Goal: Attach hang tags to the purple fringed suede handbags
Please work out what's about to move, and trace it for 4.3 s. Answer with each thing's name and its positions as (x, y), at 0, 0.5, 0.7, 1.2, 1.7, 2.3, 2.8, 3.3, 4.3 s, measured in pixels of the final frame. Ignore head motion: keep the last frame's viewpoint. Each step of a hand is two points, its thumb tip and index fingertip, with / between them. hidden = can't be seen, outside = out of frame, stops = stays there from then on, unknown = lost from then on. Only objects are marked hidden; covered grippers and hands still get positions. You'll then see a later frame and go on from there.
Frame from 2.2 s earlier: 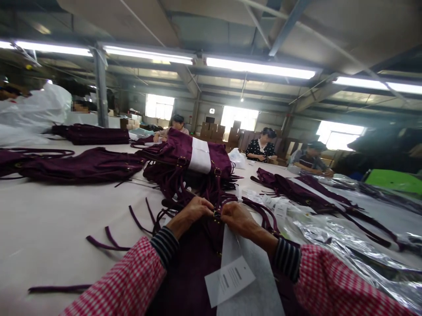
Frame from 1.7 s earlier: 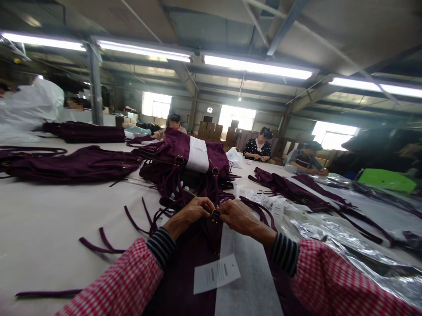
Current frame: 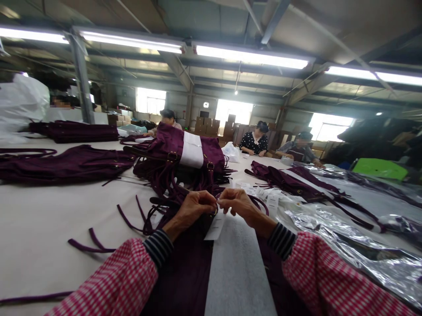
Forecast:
white barcode hang tag: (215, 227) (216, 226) (226, 219) (216, 227) hidden hidden (223, 223) stops
left hand: (217, 209)/(217, 204) (215, 206)/(218, 204) (213, 204)/(215, 204) (212, 199)/(210, 201) (212, 198)/(209, 202) (214, 201)/(213, 204) (215, 204)/(215, 208) stops
right hand: (220, 203)/(222, 204) (221, 211)/(222, 218) (226, 200)/(226, 204) (216, 228)/(216, 226) (216, 229)/(214, 233) (217, 222)/(218, 225) (216, 199)/(218, 208) (214, 201)/(217, 208) (216, 202)/(216, 204)

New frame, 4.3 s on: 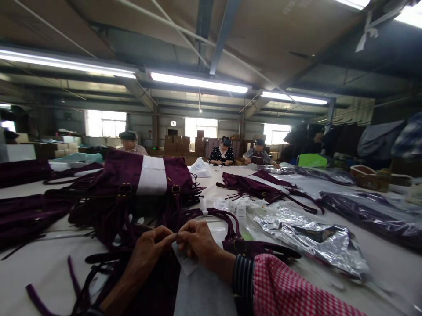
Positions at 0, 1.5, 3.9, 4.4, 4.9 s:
white barcode hang tag: (187, 259) (188, 260) hidden hidden (184, 249)
right hand: (178, 235)/(179, 237) (181, 238)/(181, 239) (217, 207)/(217, 203) (216, 199)/(218, 198) (214, 193)/(217, 195)

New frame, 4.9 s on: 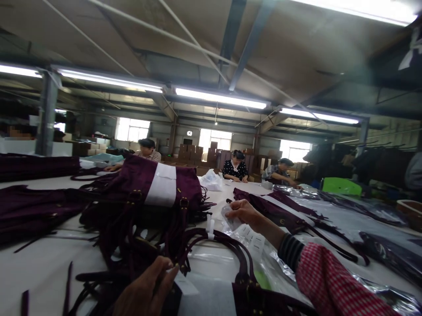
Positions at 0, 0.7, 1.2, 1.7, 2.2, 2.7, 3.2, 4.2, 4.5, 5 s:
white barcode hang tag: (185, 284) (188, 307) (186, 305) (180, 303) (184, 295) (185, 301) (168, 258) outside stops
small hang tag in clear plastic sleeve: (230, 216) (186, 267) (180, 263) (179, 286) (205, 285) (231, 285) (248, 296) (221, 287) (217, 291) (226, 298)
left hand: (174, 273)/(173, 272) (180, 288)/(183, 276) (174, 277)/(176, 285) (160, 259)/(164, 266) (152, 261)/(154, 266) (157, 301)/(190, 284) (157, 290)/(170, 272) (168, 280)/(171, 275) (174, 265)/(174, 270) (177, 250)/(171, 272)
right hand: (226, 215)/(228, 217) (181, 256)/(186, 257) (178, 255)/(183, 255) (174, 274)/(159, 259) (173, 268)/(175, 273) (201, 261)/(206, 266) (216, 268)/(220, 273) (190, 263)/(194, 268) (182, 269)/(186, 275) (192, 270)/(200, 277)

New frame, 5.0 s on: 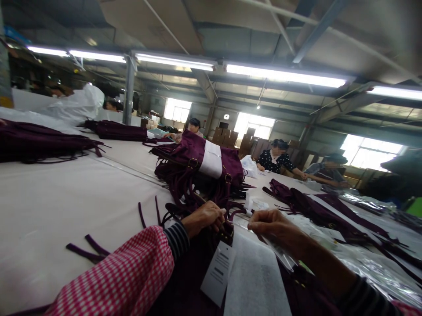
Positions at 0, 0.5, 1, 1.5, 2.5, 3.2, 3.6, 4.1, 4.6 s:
small hang tag in clear plastic sleeve: (282, 255) (280, 263) (270, 260) (266, 261) (242, 241) stops
left hand: (231, 210)/(225, 223) (225, 221)/(225, 224) (222, 225)/(227, 225) (223, 225)/(228, 225) (220, 200)/(215, 203) (223, 216)/(222, 216) (221, 214)/(222, 217) (219, 215)/(219, 215) (217, 216)/(216, 215)
right hand: (251, 226)/(254, 233) (247, 233)/(248, 239) (242, 236)/(245, 242) (242, 236)/(244, 243) (226, 221)/(224, 221) (225, 220)/(221, 222) stops

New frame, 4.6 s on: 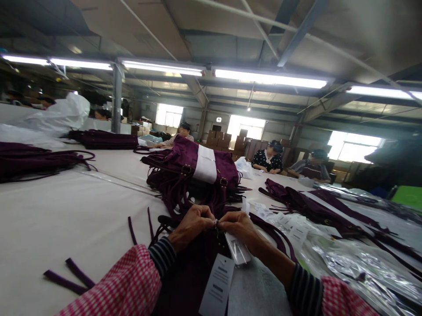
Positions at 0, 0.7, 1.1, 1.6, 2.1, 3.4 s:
small hang tag in clear plastic sleeve: (238, 248) (238, 239) (219, 239) (221, 217) (216, 225) (208, 219)
left hand: (213, 225)/(212, 224) (216, 213)/(215, 207) (216, 222)/(216, 208) (215, 211)/(211, 197) (217, 211)/(207, 189) (210, 209)/(205, 195)
right hand: (221, 225)/(219, 229) (233, 227)/(226, 225) (225, 238)/(220, 232) (224, 223)/(226, 229) (222, 229)/(223, 226) (223, 220)/(221, 221)

